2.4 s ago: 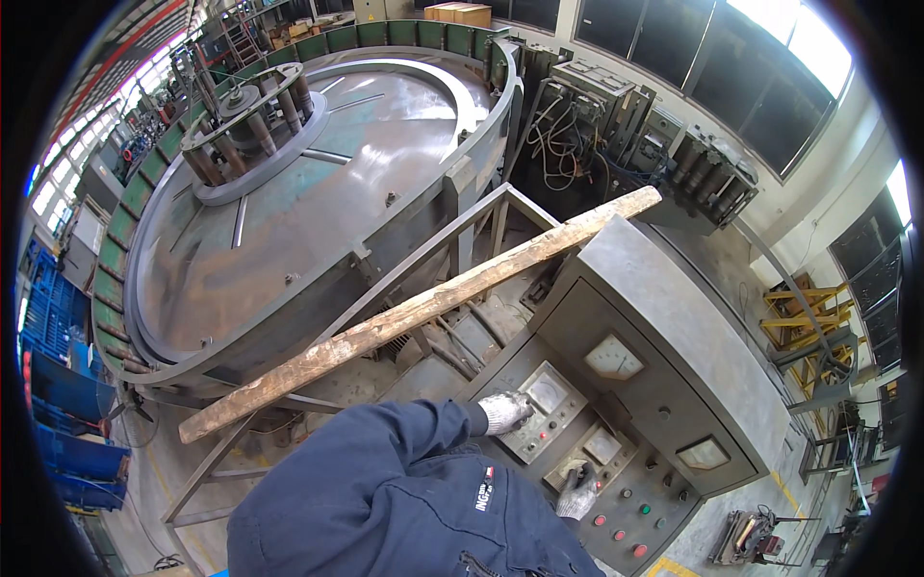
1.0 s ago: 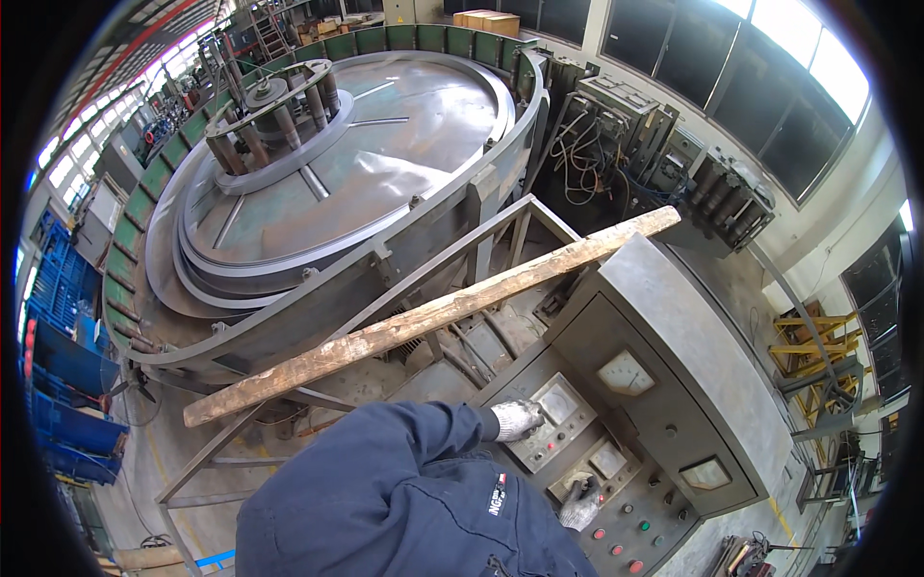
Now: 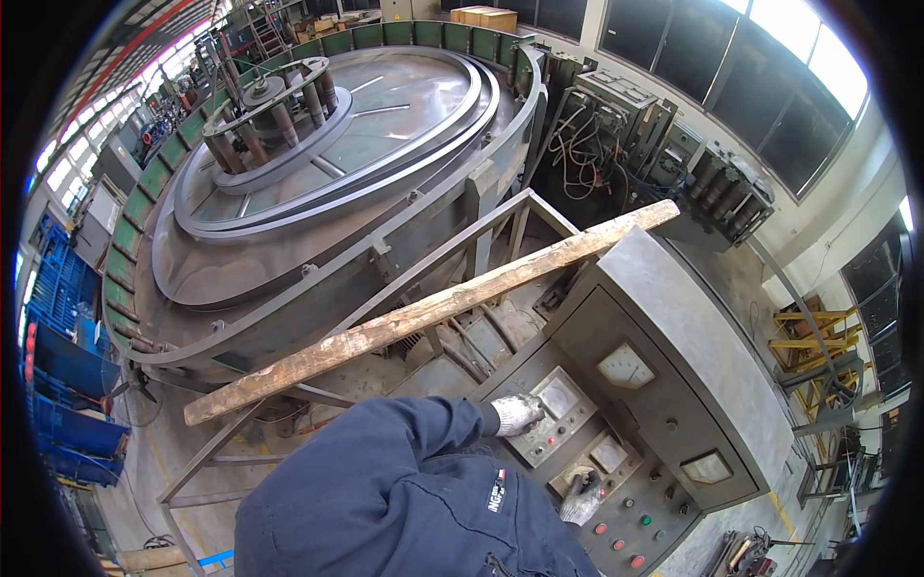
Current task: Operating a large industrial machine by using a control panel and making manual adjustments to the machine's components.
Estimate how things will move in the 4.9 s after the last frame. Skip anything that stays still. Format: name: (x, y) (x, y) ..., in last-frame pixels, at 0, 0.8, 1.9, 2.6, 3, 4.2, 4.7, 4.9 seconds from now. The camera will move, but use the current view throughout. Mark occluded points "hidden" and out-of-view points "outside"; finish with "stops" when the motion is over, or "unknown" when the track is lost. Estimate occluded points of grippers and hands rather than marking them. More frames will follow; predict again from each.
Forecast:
black speed knob on grey module: (537, 411) (536, 413) (531, 415) (532, 414) (533, 414) (519, 409) (519, 406) (534, 415)

